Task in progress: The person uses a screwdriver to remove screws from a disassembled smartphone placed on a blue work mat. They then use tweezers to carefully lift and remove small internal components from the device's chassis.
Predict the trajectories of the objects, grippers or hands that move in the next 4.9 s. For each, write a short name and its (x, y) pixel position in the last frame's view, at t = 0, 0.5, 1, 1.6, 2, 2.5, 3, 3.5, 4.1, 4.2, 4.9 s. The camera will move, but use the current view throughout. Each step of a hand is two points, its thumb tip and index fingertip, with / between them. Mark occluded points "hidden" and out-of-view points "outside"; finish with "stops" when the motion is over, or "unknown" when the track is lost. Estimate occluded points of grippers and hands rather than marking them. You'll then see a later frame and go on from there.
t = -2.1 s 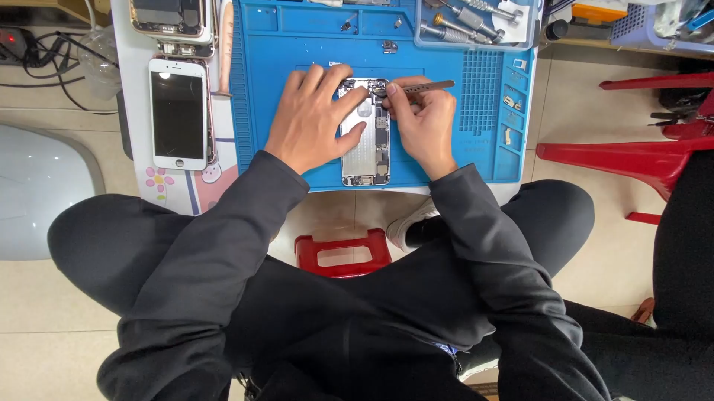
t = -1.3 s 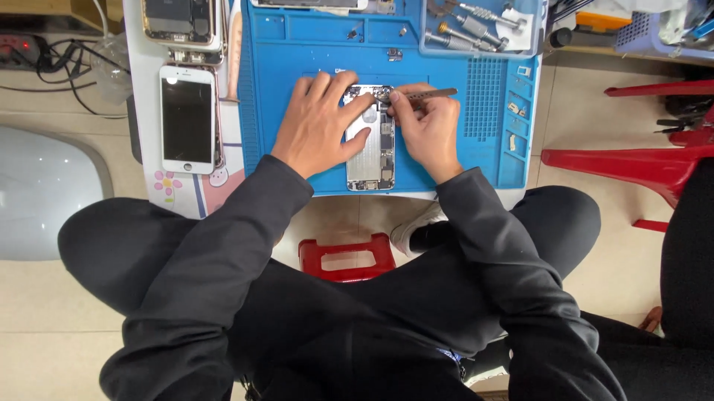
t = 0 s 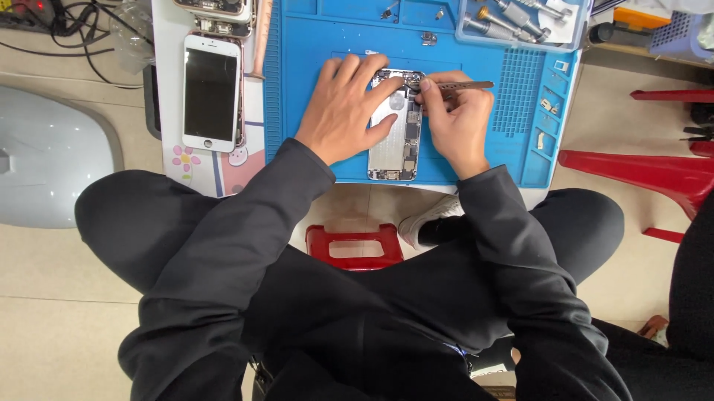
right hand: (425, 79)/(420, 96) (429, 80)/(426, 85) (435, 79)/(430, 83) (435, 78)/(430, 82) (434, 78)/(429, 82) (434, 77)/(429, 81) (436, 79)/(432, 76) (445, 75)/(438, 74) stops

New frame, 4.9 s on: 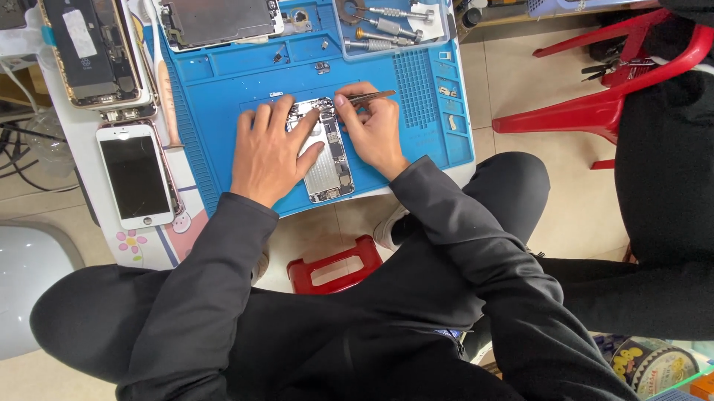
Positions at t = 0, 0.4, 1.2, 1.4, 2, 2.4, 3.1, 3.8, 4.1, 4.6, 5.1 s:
left hand: (320, 140)/(313, 115) (312, 136)/(315, 114) (310, 135)/(306, 116) stops
right hand: (341, 98)/(339, 97) (341, 99)/(338, 97) (333, 103)/(338, 127) (332, 105)/(338, 125) (332, 101)/(329, 113) (332, 102)/(330, 118) (330, 108)/(334, 126) (329, 107)/(334, 125) (345, 98)/(343, 101) (340, 104)/(341, 106) (333, 106)/(345, 129)

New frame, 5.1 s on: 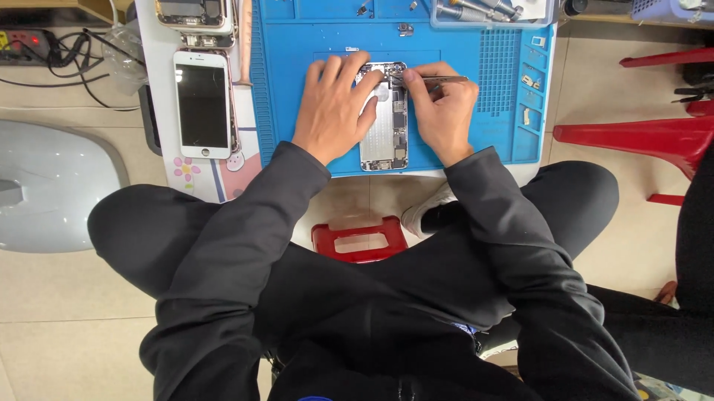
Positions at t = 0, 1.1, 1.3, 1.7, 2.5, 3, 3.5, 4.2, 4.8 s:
curved metal tweezers: (431, 79) (428, 81) (429, 80) (432, 76) (451, 45) (443, 59) (423, 62) (416, 62) (414, 60)
right hand: (409, 71)/(414, 99) (408, 73)/(405, 79) (408, 73)/(404, 78) (412, 68)/(410, 73) (448, 59)/(450, 18) (435, 59)/(434, 56) (418, 56)/(410, 60) (410, 57)/(404, 65) (406, 56)/(405, 77)

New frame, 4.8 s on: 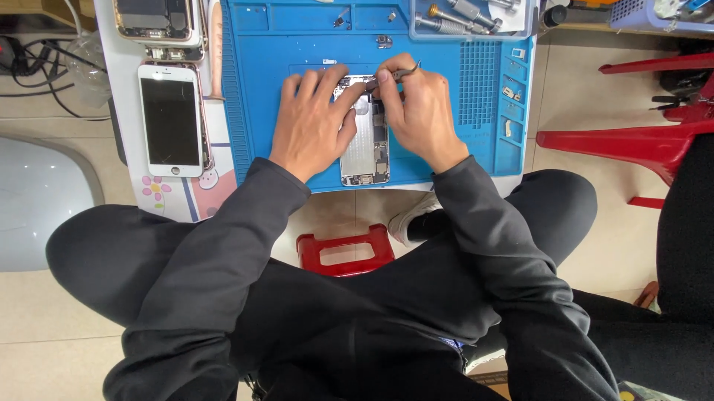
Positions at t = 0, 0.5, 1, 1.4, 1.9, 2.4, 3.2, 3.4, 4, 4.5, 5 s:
right hand: (384, 72)/(383, 92) (378, 72)/(379, 80) (381, 72)/(382, 80) (385, 70)/(386, 91) (385, 70)/(381, 81) (386, 71)/(381, 82) (379, 74)/(379, 81) (378, 77)/(381, 81) (382, 69)/(381, 84) (383, 67)/(380, 75) (378, 74)/(377, 76)

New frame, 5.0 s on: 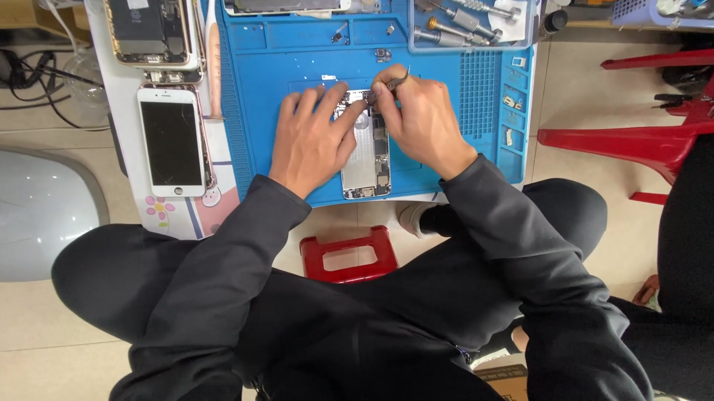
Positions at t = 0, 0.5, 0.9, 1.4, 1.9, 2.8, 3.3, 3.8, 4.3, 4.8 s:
curved metal tweezers: (389, 86) (389, 85) (390, 85) (390, 84) (392, 82) (389, 85) (389, 82) (429, 91) (393, 110) (389, 108)
right hand: (378, 89)/(376, 90) (379, 86)/(379, 90) (378, 86)/(379, 95) (378, 84)/(377, 95) (379, 82)/(382, 100) (377, 86)/(378, 92) (377, 86)/(378, 91) (410, 88)/(404, 100) (379, 109)/(375, 104) (380, 106)/(374, 100)

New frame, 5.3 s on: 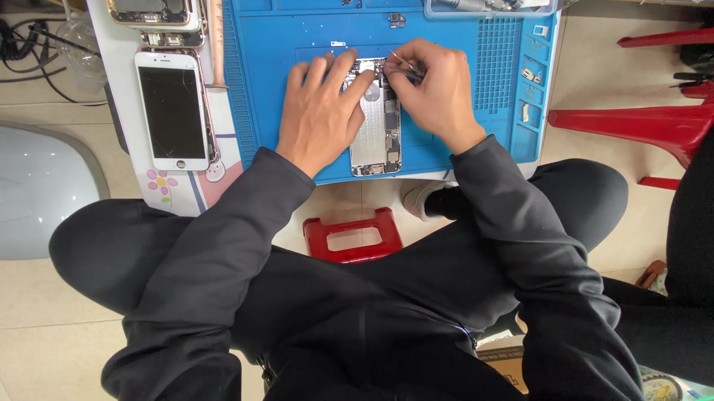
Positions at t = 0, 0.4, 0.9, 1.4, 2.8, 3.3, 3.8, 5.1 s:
curved metal tweezers: (413, 71) (414, 55) (414, 52) (413, 54) (411, 45) stops

